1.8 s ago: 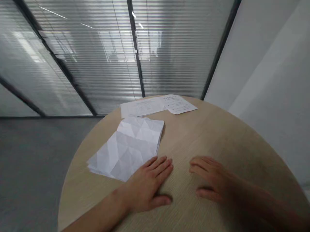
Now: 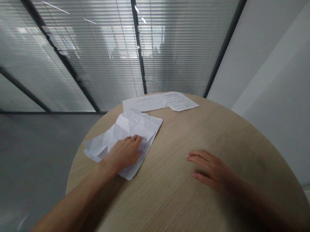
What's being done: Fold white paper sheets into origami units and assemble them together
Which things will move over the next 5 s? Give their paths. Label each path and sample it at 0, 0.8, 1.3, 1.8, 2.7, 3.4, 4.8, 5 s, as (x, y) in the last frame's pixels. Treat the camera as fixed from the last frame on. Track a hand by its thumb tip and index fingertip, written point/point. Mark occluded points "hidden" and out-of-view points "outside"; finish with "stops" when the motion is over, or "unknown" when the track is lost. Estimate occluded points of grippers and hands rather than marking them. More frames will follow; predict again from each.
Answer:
creased white paper sheet: (121, 140) (179, 163) (183, 163) (187, 166) (188, 163) (189, 162) (184, 143) (185, 144)
left hand: (134, 150)/(141, 144) (190, 161)/(185, 155) (147, 144)/(147, 133) (179, 167)/(174, 141) (154, 165)/(169, 152) (154, 163)/(167, 151) (182, 156)/(178, 135) (181, 158)/(177, 136)
right hand: (195, 171)/(186, 162) (197, 146)/(194, 137) (200, 144)/(204, 127) (178, 162)/(177, 137) (221, 168)/(207, 152) (213, 160)/(205, 155) (190, 162)/(184, 140) (196, 170)/(188, 146)

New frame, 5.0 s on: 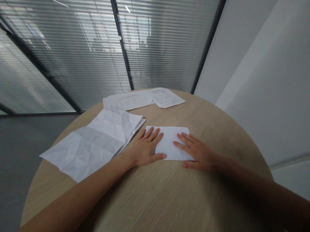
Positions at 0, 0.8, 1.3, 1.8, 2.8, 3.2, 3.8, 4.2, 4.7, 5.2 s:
creased white paper sheet: (169, 143) (166, 149) (167, 149) (169, 149) (165, 148) (164, 149) (163, 148) (164, 148) (162, 147) (163, 145)
left hand: (166, 158)/(163, 135) (152, 136)/(152, 130) (147, 127)/(145, 130) (171, 162)/(166, 139) (166, 174)/(165, 165) (164, 175)/(161, 161) (159, 170)/(162, 164) (161, 183)/(162, 163) (150, 163)/(154, 163) (147, 151)/(145, 138)
right hand: (181, 168)/(174, 144) (173, 149)/(171, 136) (174, 147)/(172, 134) (173, 163)/(168, 141) (174, 194)/(168, 155) (170, 194)/(166, 157) (171, 187)/(167, 158) (175, 174)/(171, 171) (187, 191)/(168, 152) (177, 147)/(175, 135)

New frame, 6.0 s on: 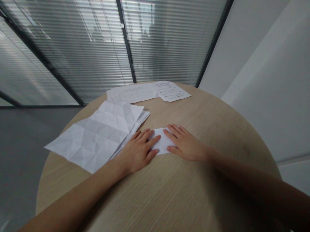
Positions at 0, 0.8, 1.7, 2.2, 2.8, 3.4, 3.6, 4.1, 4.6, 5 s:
creased white paper sheet: (162, 140) (169, 136) (168, 135) (166, 133) (176, 131) (170, 141) (168, 139) (167, 135) stops
left hand: (157, 151)/(160, 138) (154, 147)/(151, 125) (162, 153)/(165, 152) (162, 150)/(164, 148) (154, 142)/(157, 145) (157, 147)/(155, 138) (166, 168)/(169, 146) (164, 155)/(165, 148) (160, 152)/(167, 150) (159, 156)/(168, 152)
right hand: (167, 147)/(165, 131) (177, 143)/(180, 116) (183, 154)/(175, 154) (183, 147)/(175, 141) (187, 136)/(204, 107) (183, 136)/(181, 119) (179, 157)/(173, 132) (177, 164)/(173, 148) (177, 144)/(177, 134) (173, 149)/(165, 140)

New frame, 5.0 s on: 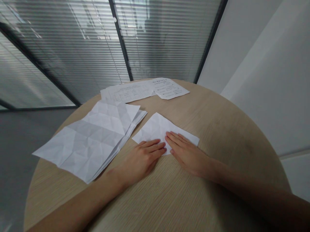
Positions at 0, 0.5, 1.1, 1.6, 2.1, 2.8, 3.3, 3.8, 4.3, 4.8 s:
creased white paper sheet: (163, 133) (159, 140) (157, 138) (158, 140) (158, 141) (163, 141) (161, 141) (164, 141) stops
left hand: (157, 157)/(167, 153) (159, 174)/(169, 168) (155, 175)/(170, 160) (140, 165)/(160, 153) (149, 163)/(158, 156) (165, 158)/(159, 146) (168, 161)/(161, 145) (168, 160)/(164, 138) (165, 157)/(150, 139) (164, 158)/(150, 146)
right hand: (172, 149)/(163, 140) (185, 136)/(177, 127) (172, 152)/(169, 137) (171, 155)/(168, 139) (171, 156)/(168, 141) (172, 153)/(169, 144) (171, 134)/(166, 121) (170, 145)/(161, 142) (184, 144)/(181, 141) (179, 138)/(174, 123)

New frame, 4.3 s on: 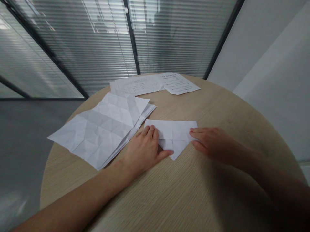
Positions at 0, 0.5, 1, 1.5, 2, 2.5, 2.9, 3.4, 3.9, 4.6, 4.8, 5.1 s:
creased white paper sheet: (172, 136) (173, 136) (177, 129) (174, 135) (174, 134) (173, 134) (175, 131) (172, 133) (178, 135) (176, 136) (175, 141) (175, 142)
left hand: (173, 151)/(157, 132) (172, 152)/(157, 139) (160, 138)/(163, 125) (164, 145)/(167, 144) (161, 138)/(170, 134) (163, 146)/(166, 143) (166, 144)/(168, 135) (172, 134)/(168, 134) (174, 141)/(172, 144) (163, 132)/(161, 131) (156, 130)/(157, 130) (154, 137)/(164, 135)
right hand: (193, 140)/(189, 137) (187, 134)/(183, 119) (203, 131)/(202, 137) (189, 153)/(188, 149) (188, 137)/(179, 130) (198, 145)/(185, 142) (199, 133)/(190, 134) (177, 140)/(181, 131) (174, 135)/(177, 130) (183, 134)/(184, 126) (186, 132)/(185, 129) (191, 138)/(182, 137)

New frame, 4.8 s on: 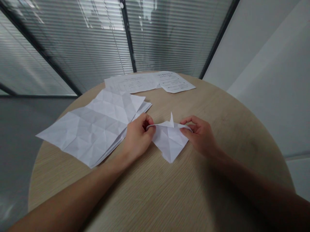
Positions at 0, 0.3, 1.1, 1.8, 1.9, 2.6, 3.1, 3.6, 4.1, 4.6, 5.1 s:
left hand: (151, 128)/(152, 128) (149, 135)/(159, 133) (161, 148)/(169, 145) (162, 145)/(166, 148) (160, 145)/(162, 149) (171, 160)/(171, 153) (170, 152)/(169, 152) (168, 160)/(171, 150) (168, 143)/(167, 148) (168, 150)/(169, 147) (166, 139)/(161, 145)
right hand: (180, 129)/(180, 127) (186, 135)/(177, 135) (178, 148)/(174, 149) (180, 155)/(172, 154) (179, 157)/(170, 153) (185, 150)/(176, 150) (179, 160)/(175, 148) (180, 138)/(174, 140) (179, 146)/(174, 139) (178, 143)/(175, 140) (180, 141)/(173, 135)

